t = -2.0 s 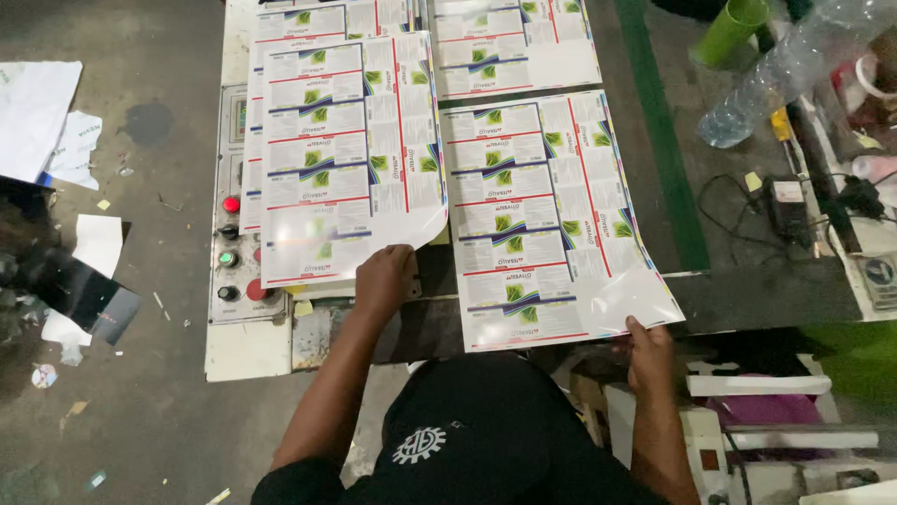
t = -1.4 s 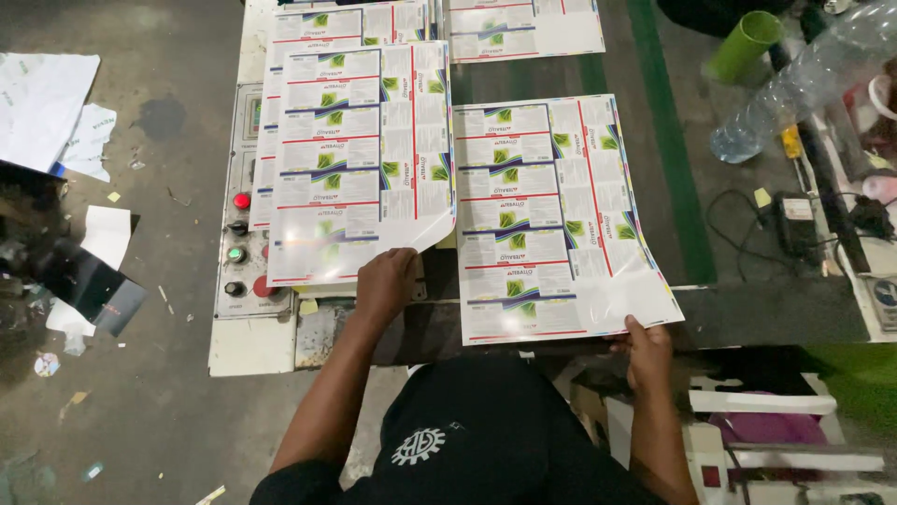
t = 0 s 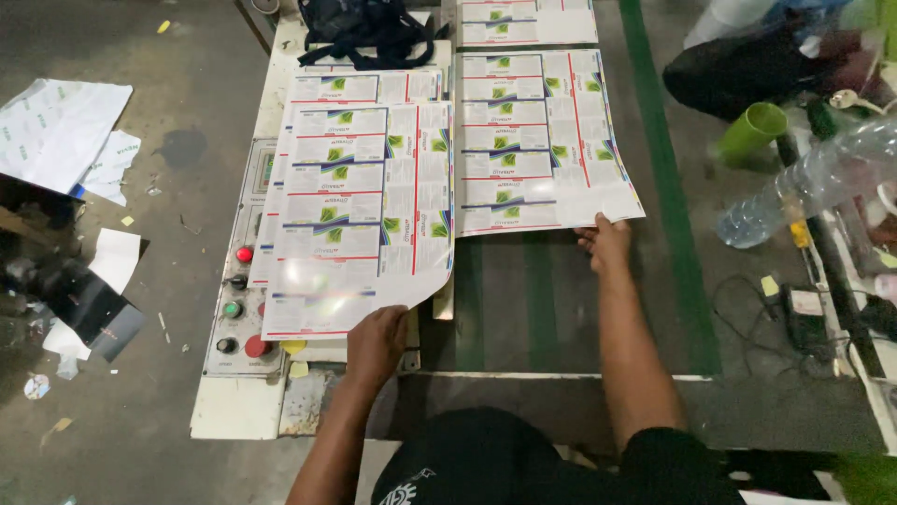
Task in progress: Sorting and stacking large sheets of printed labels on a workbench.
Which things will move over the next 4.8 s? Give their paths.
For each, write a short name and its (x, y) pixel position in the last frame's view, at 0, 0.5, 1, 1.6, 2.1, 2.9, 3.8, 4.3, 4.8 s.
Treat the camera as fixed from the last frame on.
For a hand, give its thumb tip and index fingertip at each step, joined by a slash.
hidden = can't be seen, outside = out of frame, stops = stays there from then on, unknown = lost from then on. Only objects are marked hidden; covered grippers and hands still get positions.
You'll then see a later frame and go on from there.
printed label sheet: (542, 140) (501, 93) (501, 93) (501, 93) (501, 93) hidden hidden hidden hidden
printed label sheet: (362, 217) (381, 224) (446, 270) (500, 266) (511, 212) (406, 181) stops
printed label sheet: hidden (312, 184) (312, 184) (312, 184) (321, 196) (416, 296) (507, 316) (510, 274) (559, 182)
printed label sheet: hidden hidden hidden hidden hidden (303, 191) (290, 221) (303, 279) (451, 325)
left hand: (404, 318)/(403, 310) (460, 326)/(461, 317) (413, 305)/(412, 288) (372, 305)/(364, 280) (346, 285)/(348, 282) (413, 345)/(415, 325) (330, 305)/(331, 305) (351, 350)/(350, 339) (518, 422)/(519, 401)
right hand: (598, 213)/(595, 210) (511, 304)/(502, 291) (583, 335)/(577, 331) (616, 358)/(615, 349) (608, 298)/(606, 294) (536, 385)/(534, 373) (616, 429)/(615, 420) (599, 374)/(597, 367) (529, 398)/(522, 381)

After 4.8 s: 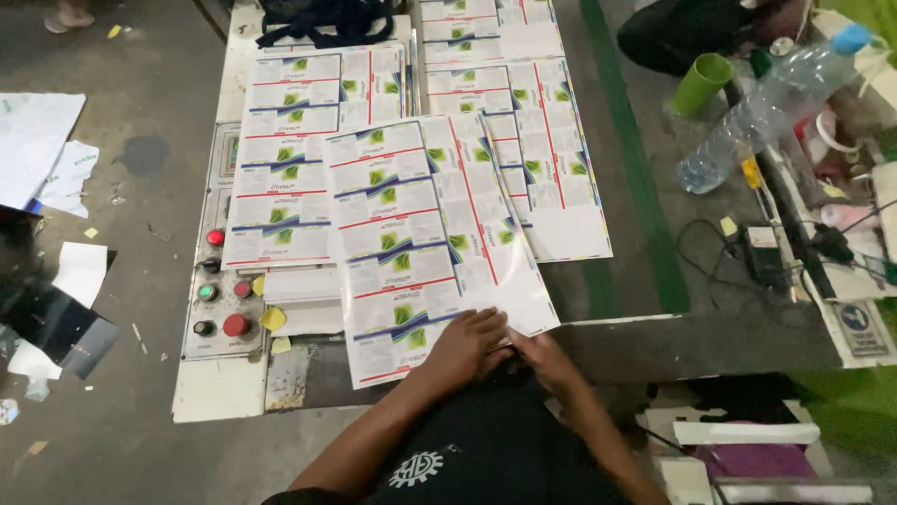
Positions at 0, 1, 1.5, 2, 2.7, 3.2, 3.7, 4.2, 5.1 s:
printed label sheet: (432, 245) (546, 242) (545, 253) (538, 230) (561, 83) stops
printed label sheet: (301, 147) (318, 156) (351, 195) (349, 200) (429, 246) (493, 234) (564, 237) (576, 234) (548, 194)
printed label sheet: hidden hidden hidden hidden (332, 135) (332, 135) (360, 158) (381, 163) (375, 197)
left hand: (504, 348)/(504, 330) (367, 256)/(360, 247) (383, 274)/(380, 273) (388, 280)/(386, 275) (499, 332)/(495, 324) (396, 259)/(392, 244) (382, 267)/(376, 247) (402, 257)/(398, 255) (407, 268)/(403, 261)
right hand: (514, 335)/(506, 323) (636, 329)/(633, 321) (622, 353)/(616, 346) (598, 338)/(591, 332) (510, 332)/(499, 329) (567, 311)/(562, 302) (623, 339)/(622, 327) (623, 344)/(621, 332) (591, 292)/(586, 288)

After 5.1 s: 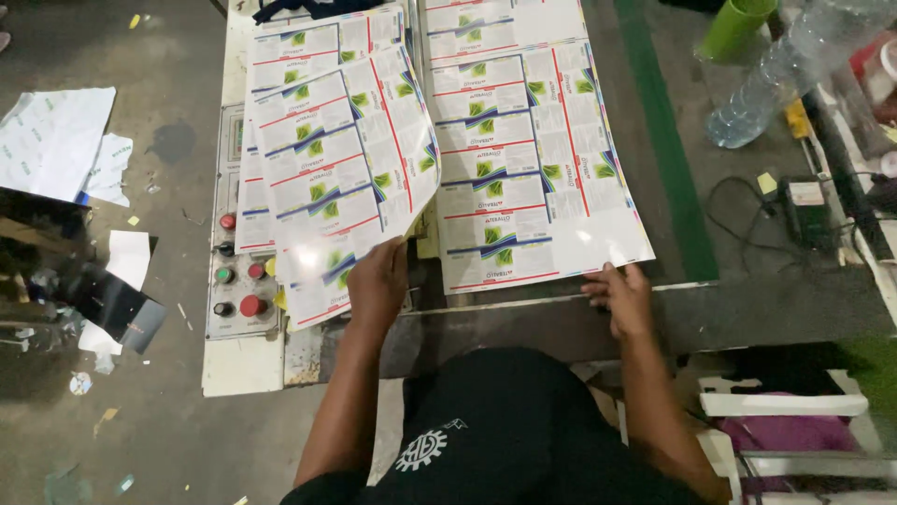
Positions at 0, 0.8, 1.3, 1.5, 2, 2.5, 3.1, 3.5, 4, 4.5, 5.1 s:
printed label sheet: (530, 166) (496, 11) (496, 11) (496, 11) (496, 11) (496, 11) (496, 11) (496, 11) (496, 11) (496, 11) hidden
printed label sheet: (343, 180) (466, 212) (545, 208) (550, 208) (547, 209) (536, 198) (543, 196) (524, 163) (505, 45) outside outside
printed label sheet: hidden (323, 125) (323, 125) (323, 125) (329, 131) (337, 142) (331, 148) (335, 151) (325, 126) (338, 124) (460, 154)
left hand: (403, 247)/(399, 240) (478, 282)/(476, 262) (414, 248)/(386, 219) (397, 239)/(388, 222) (385, 224)/(380, 229) (399, 233)/(395, 228) (395, 237)/(393, 234) (400, 238)/(396, 235) (404, 238)/(403, 232) (462, 243)/(461, 232) (429, 235)/(402, 204)
right hand: (607, 265)/(603, 260) (573, 292)/(565, 288) (640, 303)/(638, 290) (642, 304)/(640, 294) (635, 305)/(629, 299) (621, 300)/(614, 295) (633, 295)/(630, 286) (610, 256)/(605, 248) (581, 125)/(578, 125) (513, 233)/(505, 218) (603, 239)/(606, 219)

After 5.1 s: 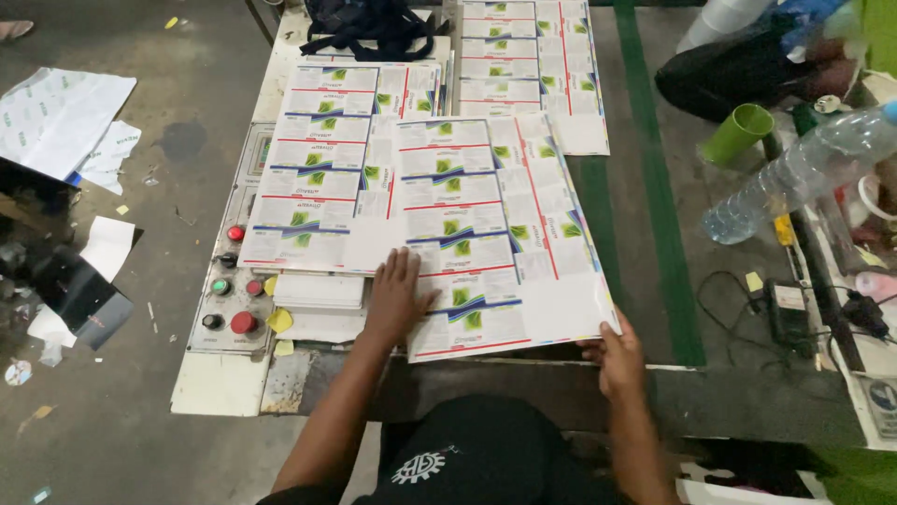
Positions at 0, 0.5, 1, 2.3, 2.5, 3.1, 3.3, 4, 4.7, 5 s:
printed label sheet: (498, 236) (542, 243) (541, 199) (553, 114) (553, 114) (553, 114) (553, 114) (553, 114) (553, 114) hidden
printed label sheet: (338, 163) (338, 163) (357, 171) (514, 279) (544, 277) (545, 268) (540, 251) (503, 115) stops
printed label sheet: hidden hidden hidden (349, 169) (349, 169) (350, 170) (347, 168) (377, 221) (417, 263) (449, 272)
left hand: (436, 291)/(415, 256) (417, 286)/(397, 251) (402, 268)/(400, 266) (430, 282)/(427, 264) (424, 289)/(392, 249) (391, 273)/(392, 270) (389, 276)/(390, 268) (447, 305)/(447, 301) (485, 340)/(485, 323) (426, 293)/(427, 280)
right hand: (601, 323)/(605, 302) (641, 348)/(645, 329) (625, 288)/(635, 275) (594, 355)/(588, 352) (619, 369)/(615, 363) (614, 371)/(610, 365) (613, 351)/(609, 345) (586, 344)/(583, 328) (526, 349)/(519, 345) (555, 354)/(551, 348)

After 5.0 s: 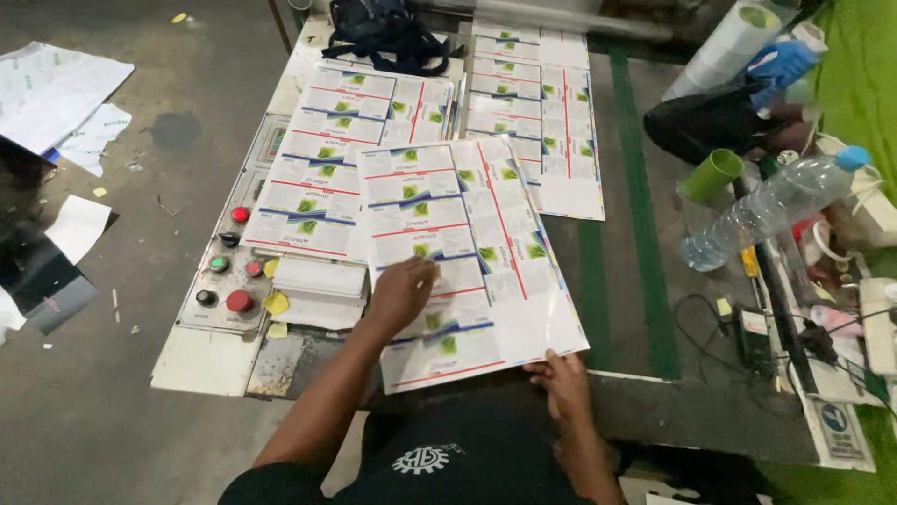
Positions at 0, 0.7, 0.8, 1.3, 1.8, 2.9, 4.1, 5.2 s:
printed label sheet: (465, 260) (562, 283) (564, 279) (547, 255) (536, 206) (550, 109) (550, 109) hidden
printed label sheet: (339, 157) (363, 160) (367, 160) (381, 171) (387, 173) (458, 179) (539, 243) (555, 122)
printed label sheet: hidden hidden hidden hidden hidden (354, 126) (378, 173) (493, 235)
left hand: (436, 282)/(436, 270) (388, 263)/(388, 260) (387, 256)/(389, 253) (393, 267)/(392, 259) (396, 273)/(392, 268) (489, 297)/(490, 285) (388, 262)/(384, 260) (493, 336)/(493, 319)
right hand: (548, 351)/(544, 346) (637, 398)/(635, 391) (631, 399)/(628, 394) (607, 368)/(603, 364) (591, 297)/(586, 296) (500, 319)/(490, 310) (602, 355)/(601, 346) (549, 345)/(539, 339)

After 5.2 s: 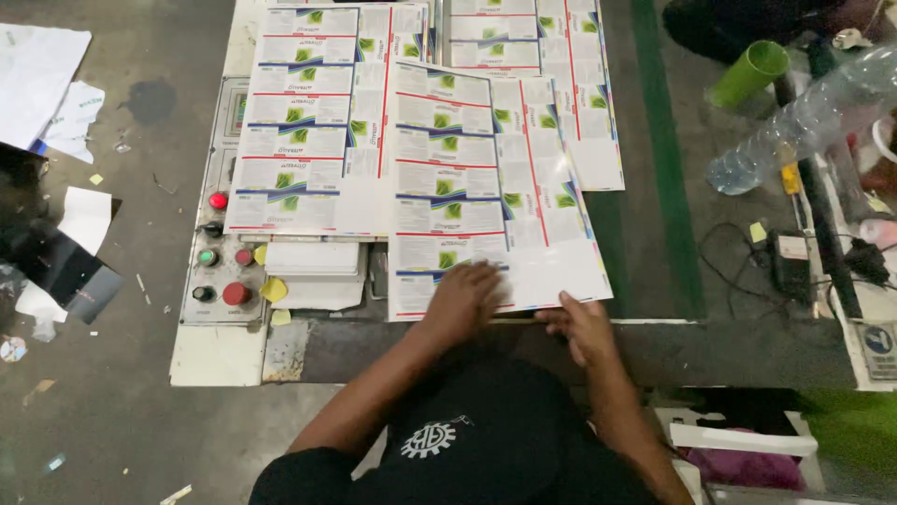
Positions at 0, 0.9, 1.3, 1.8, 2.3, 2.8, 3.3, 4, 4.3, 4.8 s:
printed label sheet: (488, 194) (570, 223) (557, 217) (542, 167) (545, 56) (545, 56) (545, 56) (545, 56) (545, 56) hidden
printed label sheet: (320, 116) (339, 114) (334, 110) (346, 111) (432, 193) (512, 214) (575, 219) (557, 222) (551, 197) (560, 150)
printed label sheet: hidden hidden hidden hidden (364, 94) (364, 94) (347, 115) (377, 140) (379, 144) (431, 188)
left hand: (499, 299)/(498, 280) (367, 215)/(369, 214) (362, 193)/(354, 197) (329, 191)/(328, 185) (504, 303)/(503, 288) (426, 239)/(425, 233) (365, 221)/(365, 217) (386, 239)/(385, 234) (386, 227)/(382, 222) (485, 285)/(484, 274)
right hand: (561, 298)/(551, 292) (646, 339)/(642, 331) (630, 330)/(626, 323) (612, 269)/(605, 267) (531, 307)/(525, 288) (611, 310)/(607, 301) (655, 337)/(651, 331) (631, 342)/(627, 334) (610, 307)/(604, 299) (563, 310)/(559, 290)

